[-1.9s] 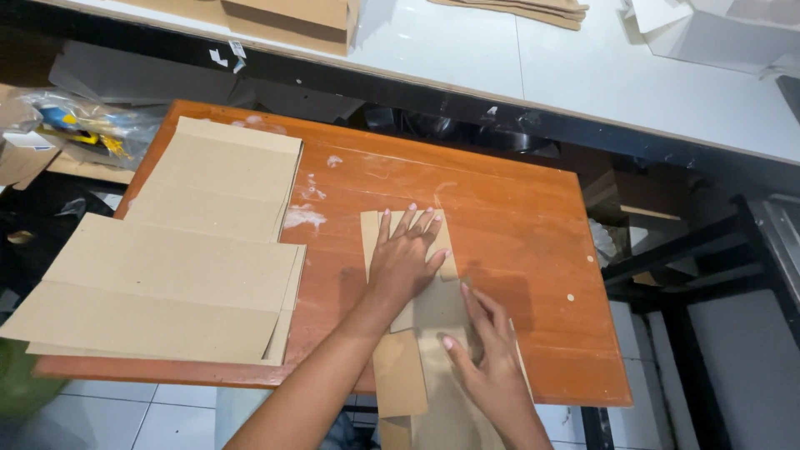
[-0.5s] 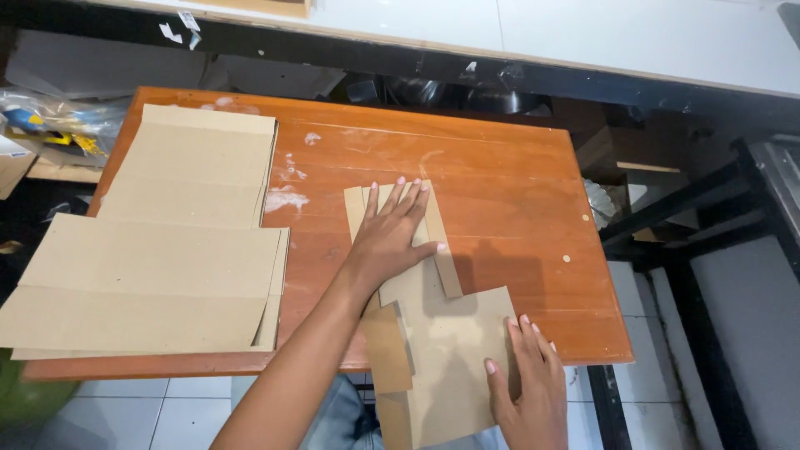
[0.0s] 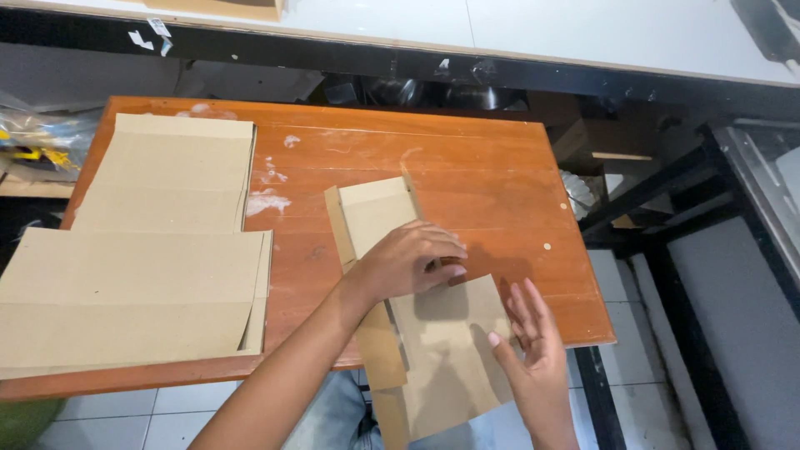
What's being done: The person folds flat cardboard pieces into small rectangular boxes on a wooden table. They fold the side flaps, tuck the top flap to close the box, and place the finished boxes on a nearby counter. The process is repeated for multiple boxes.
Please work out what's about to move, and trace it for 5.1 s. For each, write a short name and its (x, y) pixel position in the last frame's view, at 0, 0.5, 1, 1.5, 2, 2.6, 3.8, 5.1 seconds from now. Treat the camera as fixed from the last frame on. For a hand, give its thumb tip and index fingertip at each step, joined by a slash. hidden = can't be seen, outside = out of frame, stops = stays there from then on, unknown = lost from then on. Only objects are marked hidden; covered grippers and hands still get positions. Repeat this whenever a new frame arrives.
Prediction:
brown cardboard box blank: (412, 310) (414, 310) (408, 311) (407, 297) (409, 306) (414, 301) (376, 265) (368, 264)
left hand: (463, 275)/(466, 262) (466, 292)/(475, 271) (436, 291)/(435, 305) (426, 313)/(442, 294) (427, 293)/(434, 297) (426, 371)/(443, 348) (387, 396)/(412, 311) (369, 354)/(343, 309)
right hand: (491, 336)/(524, 284) (522, 320)/(513, 287) (433, 348)/(427, 323) (429, 346)/(451, 295) (470, 401)/(470, 347) (477, 396)/(476, 391) (410, 386)/(422, 312) (402, 375)/(387, 322)

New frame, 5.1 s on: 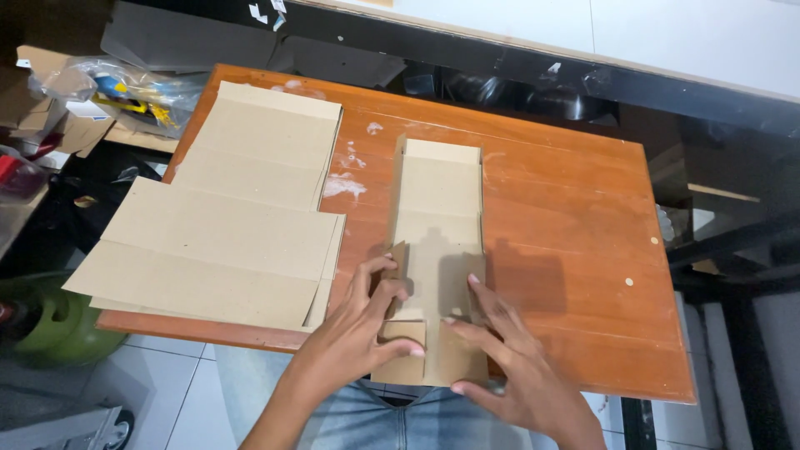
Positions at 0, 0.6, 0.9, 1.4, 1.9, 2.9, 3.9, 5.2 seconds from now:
brown cardboard box blank: (438, 262) (435, 248) (430, 246) (463, 247) (462, 275) (474, 289) (460, 299) (462, 324)
left hand: (426, 355)/(405, 304) (398, 287)/(382, 230) (384, 285)/(387, 221) (424, 262)/(389, 218) (399, 218)/(393, 186) (407, 238)/(422, 209) (380, 271)/(426, 228) (366, 305)/(413, 280)
right hand: (455, 382)/(448, 325) (507, 289)/(502, 246) (499, 283)/(474, 238) (507, 296)/(509, 268) (507, 285)/(515, 264) (534, 327)/(561, 258) (500, 281)/(506, 298) (498, 372)/(523, 301)

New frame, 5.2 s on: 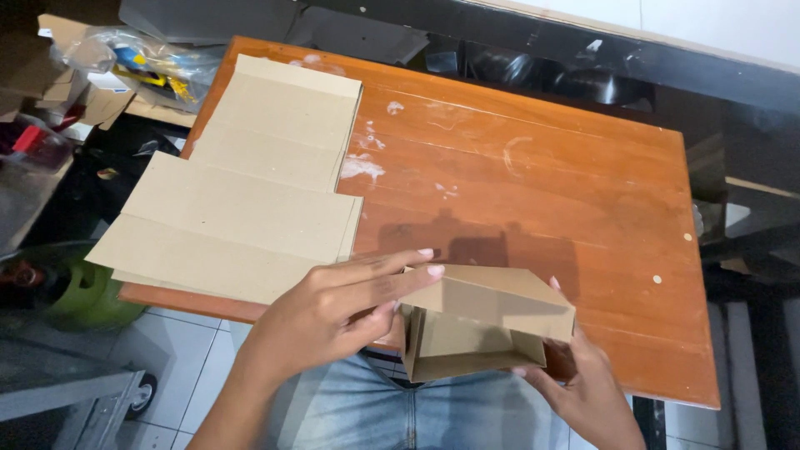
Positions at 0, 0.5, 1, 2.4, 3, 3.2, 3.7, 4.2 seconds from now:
brown cardboard box blank: (481, 319) (476, 310) (464, 304) (462, 289) (463, 295) stops
left hand: (385, 297)/(436, 275) (386, 315)/(435, 291) (362, 262)/(434, 256) (394, 322)/(418, 299) (402, 326)/(422, 303) (399, 325)/(417, 305) (385, 318)/(407, 312) (408, 354)/(409, 314)
right hand: (514, 367)/(544, 297) (514, 357)/(547, 276) (519, 352)/(535, 279) (521, 340)/(527, 267) (543, 345)/(522, 330) (527, 355)/(522, 337) (530, 354)/(527, 339) (529, 345)/(528, 334)

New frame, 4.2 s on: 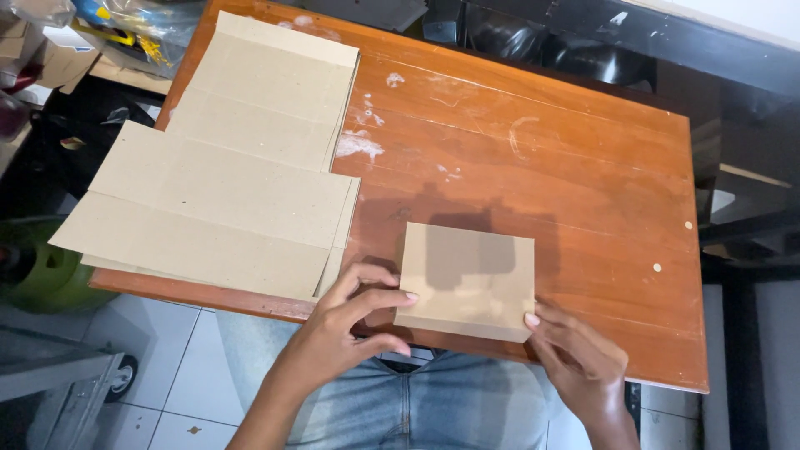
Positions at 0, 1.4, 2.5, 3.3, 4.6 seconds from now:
brown cardboard box blank: (466, 281) (465, 263) (463, 268) (103, 145) hidden
left hand: (408, 343)/(411, 302) (441, 326)/(441, 218) (389, 300)/(389, 280) outside (222, 198)/(212, 176)
right hand: (530, 331)/(530, 321) (501, 331)/(505, 216) (492, 331)/(511, 236) (245, 241)/(227, 95) unknown

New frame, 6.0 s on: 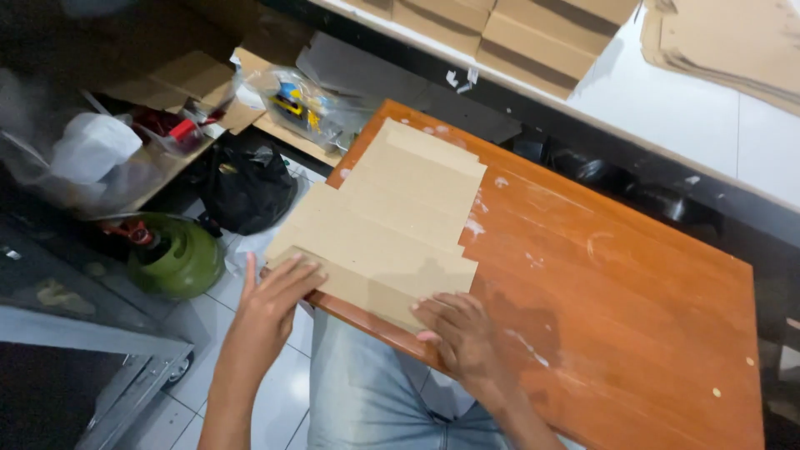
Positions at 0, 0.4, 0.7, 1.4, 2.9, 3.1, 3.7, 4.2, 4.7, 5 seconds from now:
brown cardboard box blank: (390, 235) (429, 250) (542, 313) (562, 313) (552, 318) (555, 319) (557, 321) (558, 321) (584, 320) (574, 316)
left hand: (286, 304)/(324, 281) (356, 308)/(367, 308) (495, 342)/(501, 340) (540, 373)/(556, 332) (530, 342)/(554, 301) (558, 355)/(563, 313) (547, 346)/(540, 302) (558, 365)/(561, 316) (564, 353)/(609, 347) (557, 351)/(576, 304)
right hand: (420, 335)/(414, 313) (521, 359)/(499, 345) (633, 428)/(627, 405) (515, 415)/(563, 365) (582, 339)/(583, 325) (580, 335)/(573, 316) (619, 372)/(639, 338) (576, 373)/(588, 329) (695, 422)/(724, 400) (622, 388)/(658, 337)

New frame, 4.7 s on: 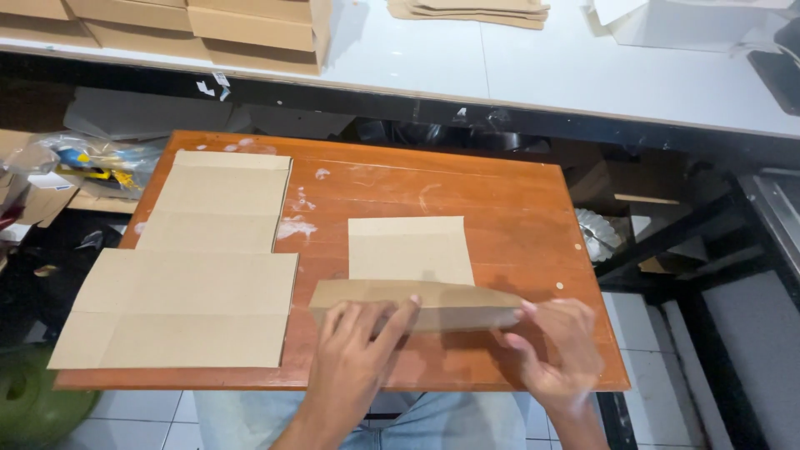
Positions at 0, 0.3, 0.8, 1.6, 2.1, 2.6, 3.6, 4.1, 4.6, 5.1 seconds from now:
brown cardboard box blank: (412, 280) (410, 279) (412, 273) (404, 294) (415, 299) (416, 299) (420, 320) (418, 331) stops
left hand: (385, 325)/(415, 301) (387, 323)/(382, 273) (373, 335)/(349, 279) (398, 387)/(399, 340) (405, 390)/(407, 334) (416, 227)/(405, 197) (398, 247)/(403, 240) (399, 299)/(418, 264) (418, 283)/(410, 247) (394, 281)/(386, 247)
right hand: (508, 335)/(522, 305) (460, 329)/(470, 269) (470, 336)/(470, 323) (435, 353)/(428, 325) (408, 218)/(409, 198) (422, 228)/(417, 205) (448, 251)/(444, 210) (444, 296)/(433, 285) (416, 278)/(412, 251) (433, 289)/(440, 248)

